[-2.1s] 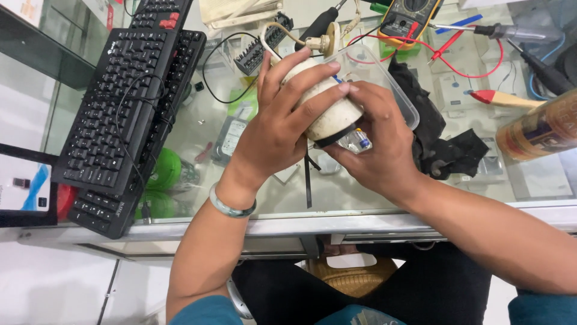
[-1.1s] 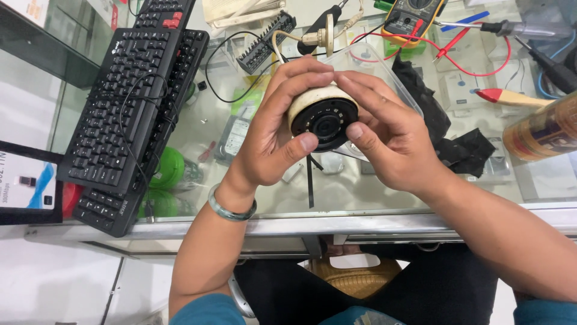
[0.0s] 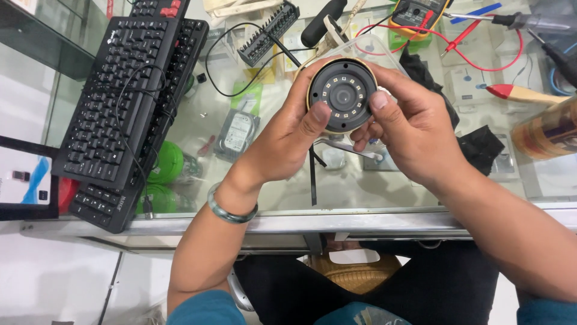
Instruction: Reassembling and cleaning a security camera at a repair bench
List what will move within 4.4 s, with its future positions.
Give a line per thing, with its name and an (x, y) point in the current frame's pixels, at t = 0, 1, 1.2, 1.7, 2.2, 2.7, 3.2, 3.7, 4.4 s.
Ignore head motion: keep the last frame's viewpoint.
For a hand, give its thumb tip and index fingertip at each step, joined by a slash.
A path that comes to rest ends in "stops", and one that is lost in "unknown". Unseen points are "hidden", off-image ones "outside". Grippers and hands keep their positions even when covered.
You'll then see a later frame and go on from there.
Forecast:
white security camera body: (343, 96) (344, 110) (346, 110) (344, 105) (341, 100) (343, 95) (343, 103) (342, 99) (342, 96)
black round camera front cover: (343, 95) (351, 86) (352, 86) (352, 95) (347, 116) (348, 116) (346, 130) (343, 126) (332, 120)
left hand: (323, 106)/(342, 65) (328, 101)/(343, 66) (330, 102)/(344, 66) (331, 107)/(348, 66) (338, 135)/(349, 67) (337, 135)/(347, 73) (335, 145)/(349, 86) (333, 145)/(343, 79) (336, 127)/(344, 79)
right hand: (375, 97)/(351, 70) (374, 108)/(372, 55) (370, 110)/(372, 55) (360, 125)/(371, 64) (351, 154)/(373, 92) (365, 144)/(370, 82) (371, 138)/(373, 99) (372, 143)/(372, 96) (348, 148)/(357, 89)

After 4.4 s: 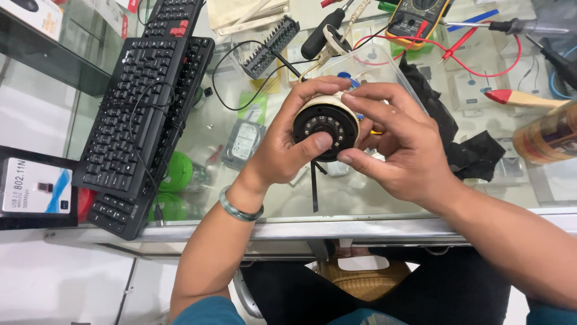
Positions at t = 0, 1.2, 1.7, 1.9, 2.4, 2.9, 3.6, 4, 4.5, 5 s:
white security camera body: (334, 108) (360, 113) (361, 139) (364, 117) (377, 104) (392, 117) (402, 147) (405, 148) (405, 123) (395, 104)
black round camera front cover: (325, 131) (362, 165) (366, 202) (352, 184) (357, 187) (363, 193) (356, 216) (356, 216) (356, 202) (353, 175)
left hand: (327, 137)/(334, 93) (367, 168)/(354, 161) (348, 201)/(354, 210) (342, 196)/(348, 200) (345, 204)/(352, 208) (342, 204)/(351, 209) (330, 219)/(340, 226) (326, 221)/(339, 228) (330, 199)/(333, 210) (367, 195)/(333, 177)
right hand: (342, 157)/(348, 101) (360, 145)/(376, 113) (378, 145)/(377, 152) (372, 136)/(383, 123) (389, 120)/(406, 107) (399, 147)/(421, 129) (432, 157)/(425, 179) (437, 160)/(432, 187) (392, 158)/(432, 138) (388, 129)/(416, 106)

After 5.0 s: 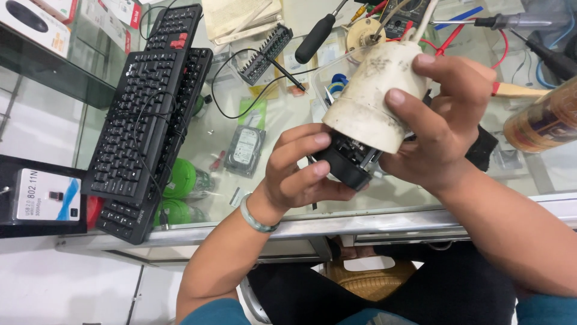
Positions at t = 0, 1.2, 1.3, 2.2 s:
white security camera body: (377, 97) (346, 109) (347, 111) (332, 115)
black round camera front cover: (343, 166) (302, 115) (302, 116) (258, 88)
left hand: (359, 186)/(322, 167) (325, 151)/(269, 88) (325, 150)/(271, 87) (236, 88)/(249, 70)
right hand: (373, 121)/(395, 97) (327, 142)/(344, 89) (325, 145)/(345, 90) (340, 148)/(349, 111)

